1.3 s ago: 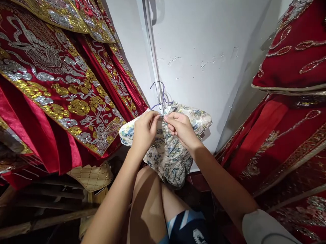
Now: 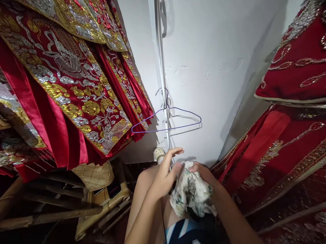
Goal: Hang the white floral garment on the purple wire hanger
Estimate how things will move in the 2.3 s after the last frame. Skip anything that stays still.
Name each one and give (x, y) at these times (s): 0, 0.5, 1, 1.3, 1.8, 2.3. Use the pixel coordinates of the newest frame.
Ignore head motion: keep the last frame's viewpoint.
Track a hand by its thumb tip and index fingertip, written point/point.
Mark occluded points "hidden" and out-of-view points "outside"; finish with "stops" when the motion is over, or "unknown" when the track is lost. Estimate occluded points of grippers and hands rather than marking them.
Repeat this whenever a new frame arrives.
white floral garment: (192, 191) (204, 183) (182, 168) (157, 159) (168, 153) (161, 157)
left hand: (183, 164)/(187, 154) (178, 190)/(180, 172) (149, 168)/(148, 172) (126, 144)/(130, 143) (128, 130)/(135, 127) (123, 128)/(129, 127)
right hand: (187, 169)/(188, 170) (207, 186)/(207, 177) (193, 137)/(189, 133) (178, 132)/(176, 133) (192, 133)/(191, 135) (187, 138)/(189, 140)

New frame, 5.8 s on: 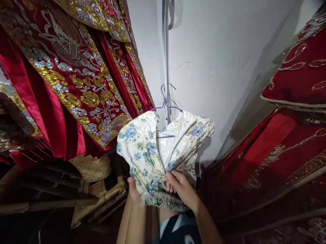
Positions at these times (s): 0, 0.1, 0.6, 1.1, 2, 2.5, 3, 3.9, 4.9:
white floral garment: (160, 156) (160, 153) (161, 150) (171, 146) (168, 148) (170, 146) (164, 143) (172, 161) (184, 183)
right hand: (168, 172)/(168, 184) (166, 170)/(164, 182) (176, 170)/(176, 182) (167, 173)/(165, 183) (169, 124)/(164, 132) (164, 132)/(165, 141) (163, 166)/(164, 179) (190, 160)/(187, 167) (189, 183)/(182, 179)

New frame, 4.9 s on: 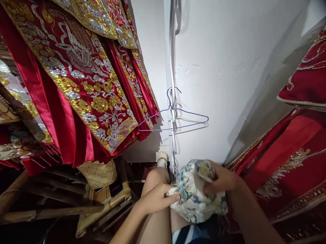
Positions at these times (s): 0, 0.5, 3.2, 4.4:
white floral garment: (198, 191) (170, 163) (155, 180) (170, 153)
purple wire hanger: (173, 119) (173, 119) (153, 154) (178, 121)
right hand: (204, 191)/(195, 186) (188, 134)/(188, 137) (212, 126)/(208, 129) (173, 172)/(174, 183)

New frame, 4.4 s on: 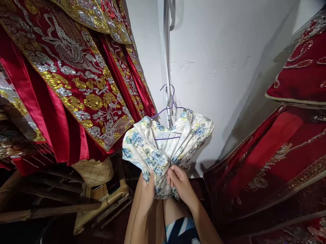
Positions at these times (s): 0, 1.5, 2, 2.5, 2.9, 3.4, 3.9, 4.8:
white floral garment: (166, 149) (176, 145) (175, 146) (192, 186) (187, 178) (165, 158) (172, 158) (189, 156)
purple wire hanger: (167, 121) (167, 121) (167, 121) (167, 121) (167, 121) (167, 121) (182, 123) (175, 116)
right hand: (168, 168)/(169, 178) (176, 125)/(179, 131) (183, 161)/(188, 171) (191, 162)/(182, 165) (193, 172)/(185, 166) (179, 131)/(181, 134) (186, 136)/(193, 141) unknown

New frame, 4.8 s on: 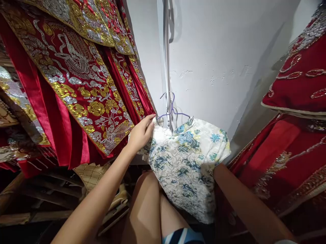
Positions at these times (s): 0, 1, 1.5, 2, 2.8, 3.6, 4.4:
white floral garment: (187, 163) (173, 159) (166, 157) (163, 155) (155, 157) (172, 149) (170, 149)
purple wire hanger: (174, 122) hidden hidden (164, 120) stops

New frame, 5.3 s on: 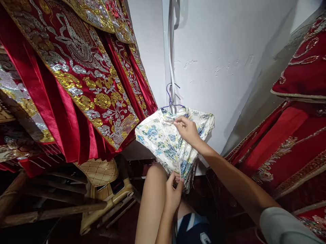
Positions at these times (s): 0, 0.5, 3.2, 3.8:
white floral garment: (174, 142) (182, 143) (197, 166) (174, 149)
left hand: (184, 178)/(182, 184) (174, 140)/(176, 134) (165, 175)/(154, 175) (145, 141)/(145, 139)
right hand: (175, 123)/(175, 125) (177, 122)/(175, 121) (208, 151)/(207, 149) (187, 126)/(193, 129)

